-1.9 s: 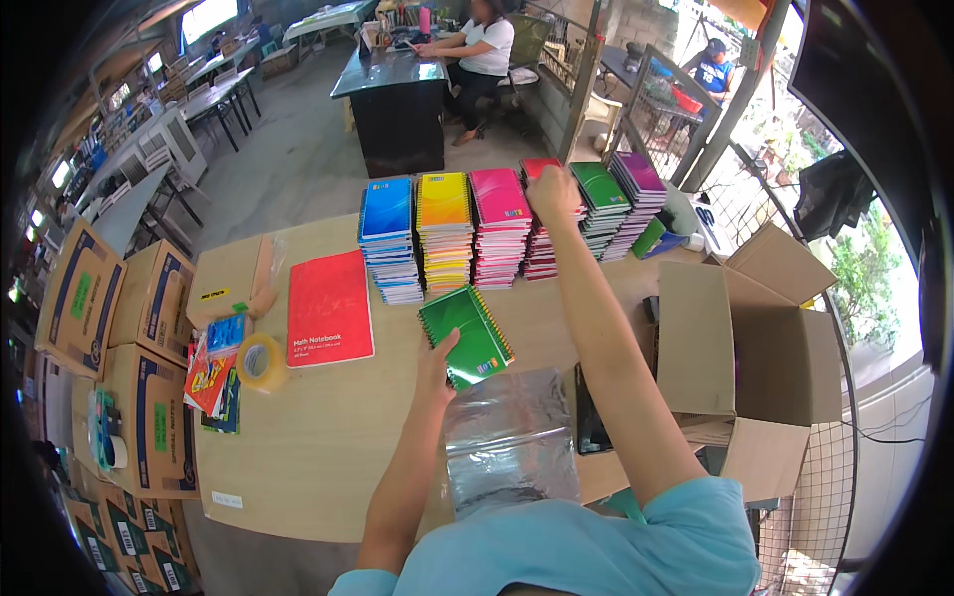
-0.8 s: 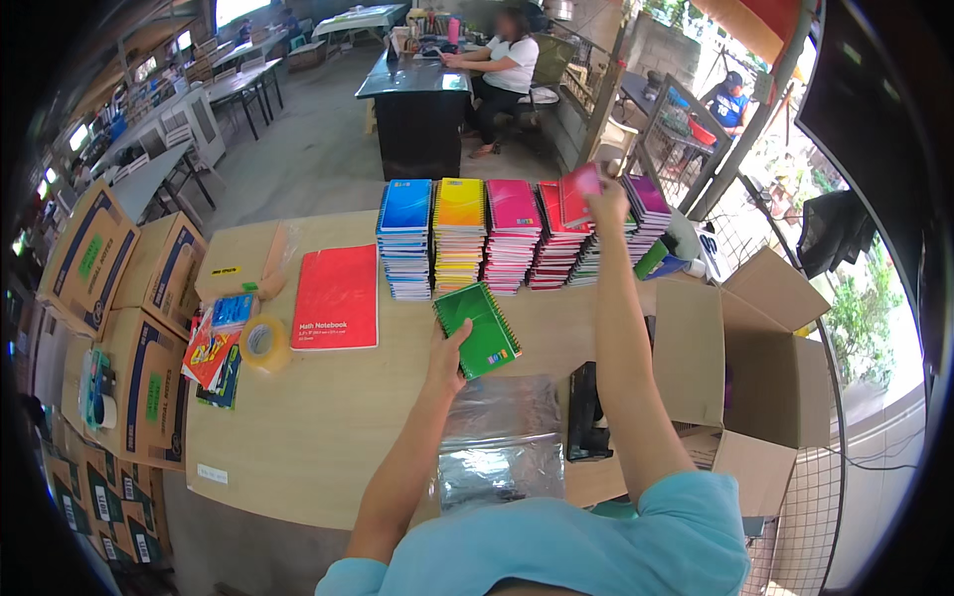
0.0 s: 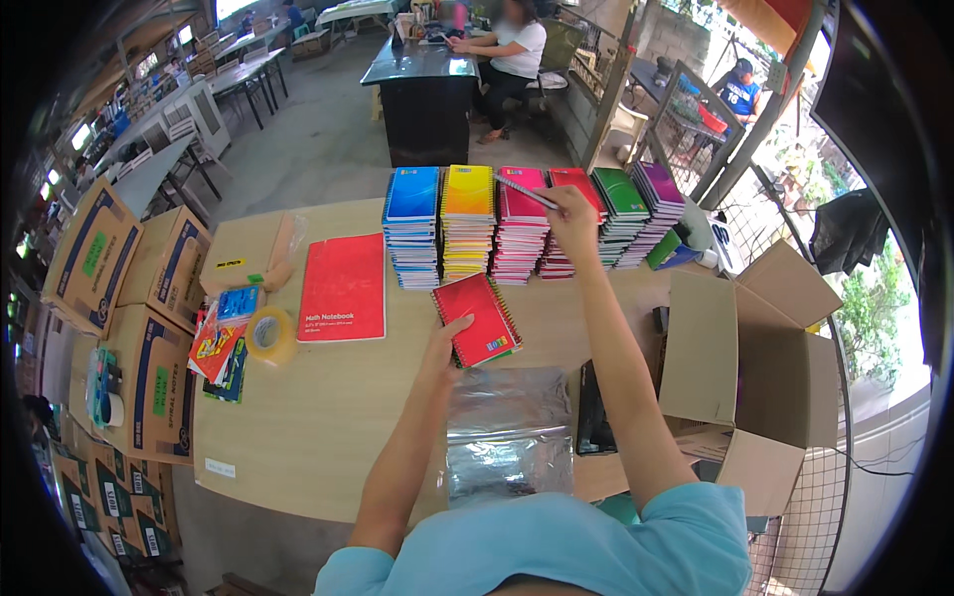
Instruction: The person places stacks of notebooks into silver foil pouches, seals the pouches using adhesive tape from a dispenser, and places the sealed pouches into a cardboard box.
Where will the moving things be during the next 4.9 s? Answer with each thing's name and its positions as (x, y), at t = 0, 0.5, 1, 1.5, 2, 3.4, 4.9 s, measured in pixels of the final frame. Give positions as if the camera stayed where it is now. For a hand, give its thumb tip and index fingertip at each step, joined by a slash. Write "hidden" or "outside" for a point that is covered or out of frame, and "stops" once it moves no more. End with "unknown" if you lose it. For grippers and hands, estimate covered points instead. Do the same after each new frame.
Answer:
bundle of small spiral notebooks: (477, 323) (515, 346) (513, 339) (511, 363) (545, 476) (518, 427) (507, 434)
small red spiral notebook: (475, 319) (530, 328) (536, 324) (480, 331) hidden hidden hidden
small pink spiral notebook: (526, 192) (525, 342) (521, 330) (513, 381) hidden hidden hidden
small purple spiral notebook: (659, 183) (663, 178) (654, 186) (530, 334) hidden hidden hidden
left hand: (468, 315)/(466, 301) (500, 337)/(510, 336) (505, 332)/(507, 319) (493, 345)/(490, 334) (520, 476)/(510, 427) (521, 457)/(499, 405) (463, 473)/(441, 405)
right hand: (547, 216)/(539, 198) (628, 184)/(633, 176) (663, 196)/(664, 191) (571, 360)/(561, 326) (608, 459)/(552, 461) (514, 436)/(531, 405) (487, 438)/(496, 404)

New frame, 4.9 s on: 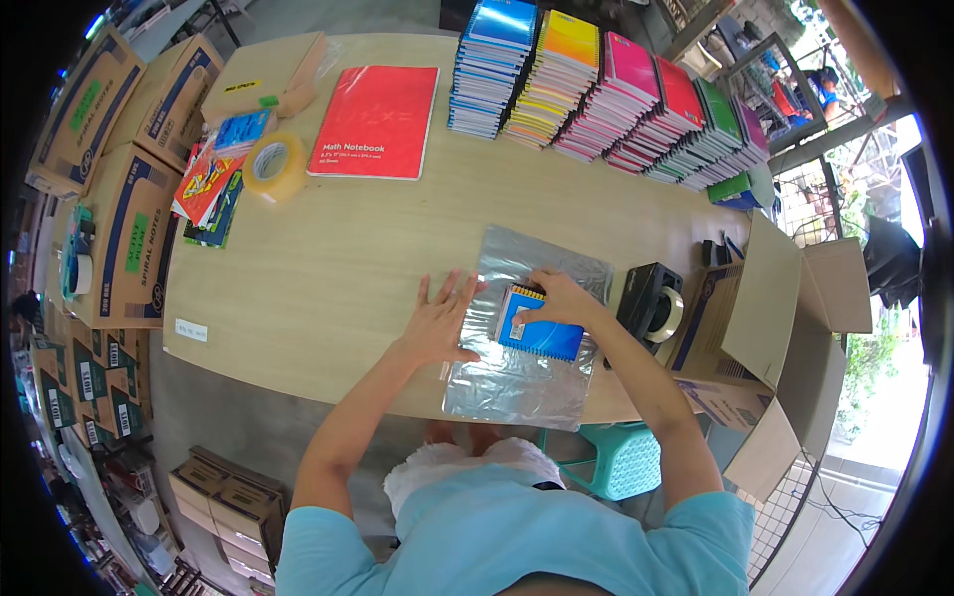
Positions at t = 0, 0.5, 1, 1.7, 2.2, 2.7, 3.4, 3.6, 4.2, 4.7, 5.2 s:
left hand: (475, 360)/(473, 273) (487, 408)/(486, 392) (478, 399)/(474, 391) (479, 405)/(476, 393) (497, 387)/(501, 374) (542, 386)/(562, 356) (538, 402)/(556, 366) stops
right hand: (516, 325)/(529, 286) (565, 373)/(575, 364) (544, 388)/(562, 367) (627, 351)/(683, 346) (555, 397)/(558, 393) (595, 323)/(599, 323) (533, 280)/(550, 300) (553, 268)/(556, 274) (557, 270)/(558, 265) stops

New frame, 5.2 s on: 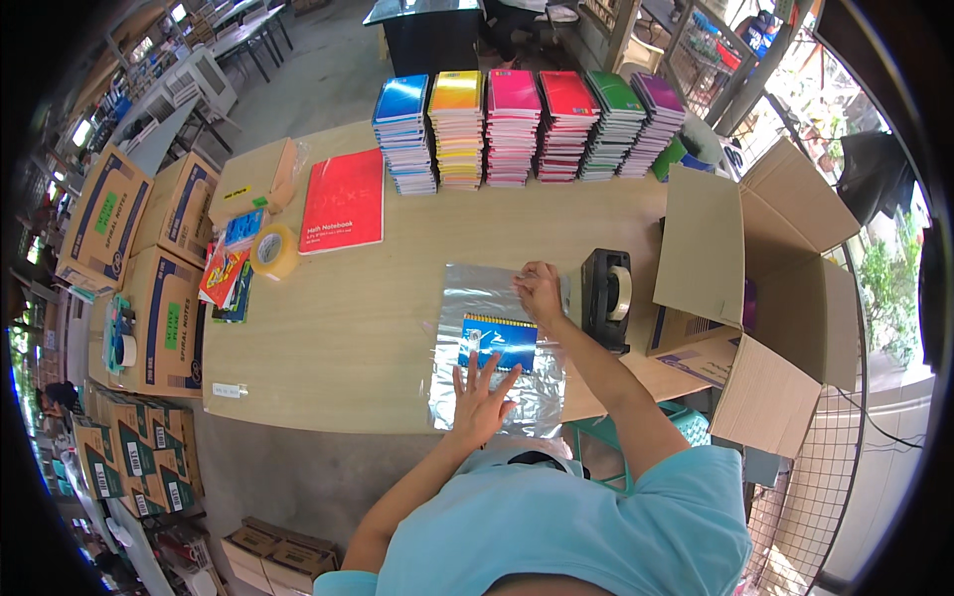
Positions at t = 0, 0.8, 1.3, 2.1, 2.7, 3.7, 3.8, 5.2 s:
right hand: (518, 290)/(515, 277) (520, 287)/(521, 282) (520, 283)/(518, 278) (504, 335)/(502, 324) (506, 325)/(504, 322) (489, 344)/(495, 345) (488, 345)/(495, 348) (560, 370)/(571, 345)

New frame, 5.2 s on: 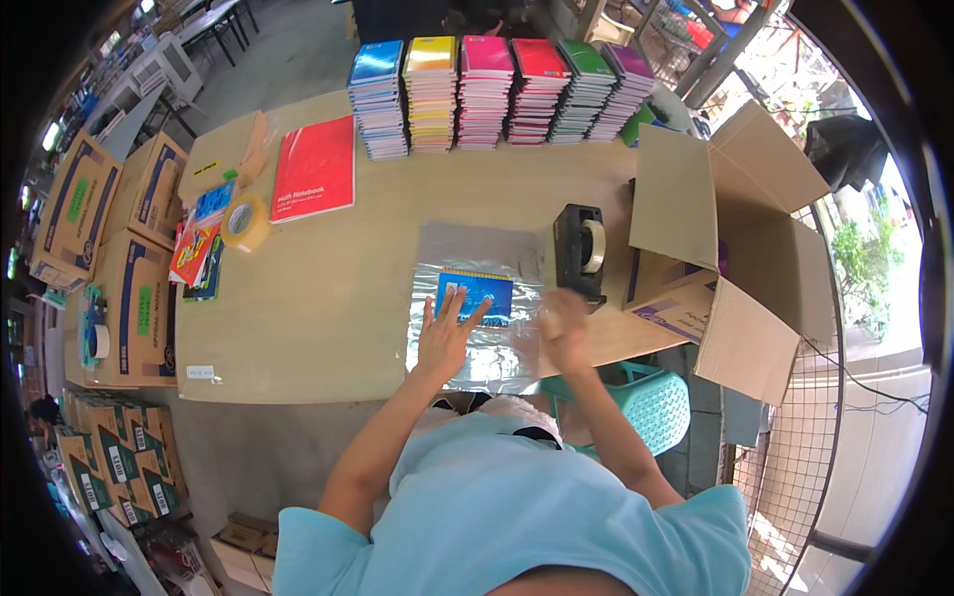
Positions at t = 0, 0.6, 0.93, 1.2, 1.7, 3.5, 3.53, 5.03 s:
left hand: (456, 331)/(489, 299) (453, 335)/(486, 302) (453, 336)/(488, 303) (459, 337)/(488, 303) (425, 347)/(411, 318) (450, 345)/(490, 316) (456, 345)/(489, 311) (483, 319)/(480, 295)
right hand: (538, 322)/(548, 296) (579, 317)/(577, 323) (472, 303)/(485, 298) (472, 310)/(484, 288) (495, 302)/(497, 268) (482, 314)/(499, 235) (481, 314)/(500, 235) (497, 312)/(490, 295)

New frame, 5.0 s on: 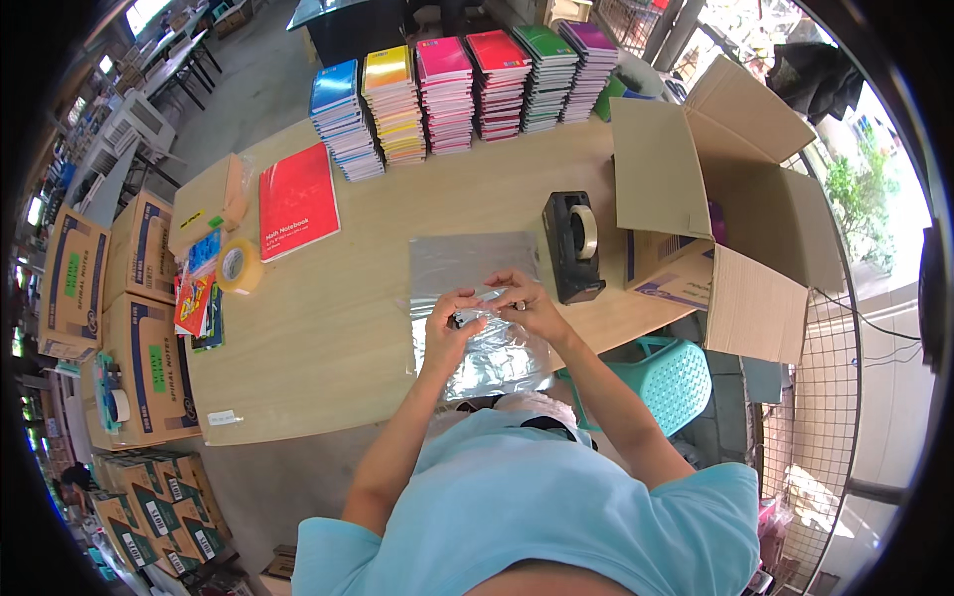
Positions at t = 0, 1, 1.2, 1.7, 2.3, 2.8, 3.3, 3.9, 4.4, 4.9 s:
bundle of small spiral notebooks: (486, 308) (491, 316) (492, 317) (505, 323) (499, 312) (499, 301) (497, 308) (495, 309) (498, 317) (503, 313)
shiny clear plastic wrapper: (486, 308) (495, 321) (493, 321) (501, 328) (496, 312) (499, 299) (497, 310) (495, 306) (498, 315) (503, 313)
left hand: (484, 323)/(477, 300) (489, 325)/(486, 322) (492, 327)/(484, 316) (503, 325)/(506, 259) (471, 319)/(477, 268) (489, 333)/(457, 274) (498, 334)/(468, 310) (491, 350)/(481, 310) (471, 349)/(486, 322) (475, 368)/(527, 344)
right hand: (497, 315)/(487, 298) (528, 311)/(524, 320) (503, 320)/(508, 339) (485, 356)/(477, 356) (527, 329)/(513, 268) (532, 340)/(545, 267) (520, 329)/(522, 299) (540, 334)/(530, 318) (543, 315)/(535, 308) (523, 323)/(522, 314)

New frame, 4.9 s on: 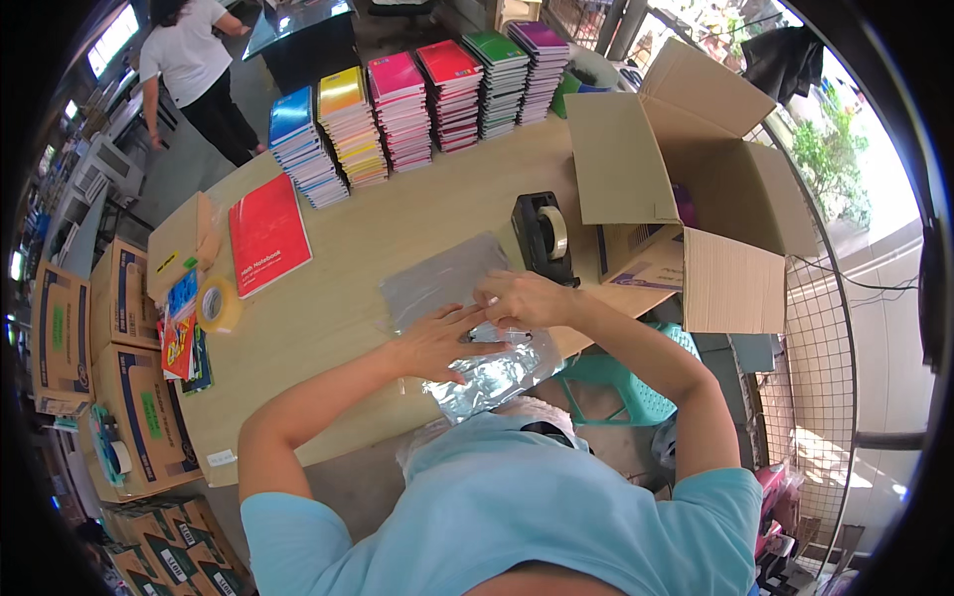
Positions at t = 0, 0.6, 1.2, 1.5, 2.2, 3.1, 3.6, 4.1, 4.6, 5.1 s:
bundle of small spiral notebooks: (480, 323) (488, 322) (497, 323) (491, 322) (498, 324) (497, 328) (498, 325) (608, 332) (697, 229) (599, 264)
small purple spiral notebook: hidden hidden hidden hidden hidden hidden hidden (621, 337) (695, 223) (599, 254)
shiny clear plastic wrapper: (480, 323) (488, 323) (497, 323) (491, 323) (498, 326) (502, 332) (498, 325) (608, 332) (697, 229) (599, 264)
left hand: (460, 380)/(507, 351) (492, 360)/(478, 325) (492, 332)/(478, 326) (490, 331)/(455, 298) (497, 338)/(497, 326) (496, 339)/(496, 337) (500, 348)/(477, 300) (495, 380)/(459, 334) (465, 394)/(424, 327) (467, 394)/(430, 328)
right hand: (501, 331)/(499, 322) (490, 324)/(487, 256) (505, 345)/(515, 271) (499, 326)/(505, 274) (520, 350)/(511, 343) (536, 321)/(532, 337) (506, 344)/(511, 354) (640, 335)/(638, 291) (696, 213)/(695, 211) (613, 278)/(609, 276)

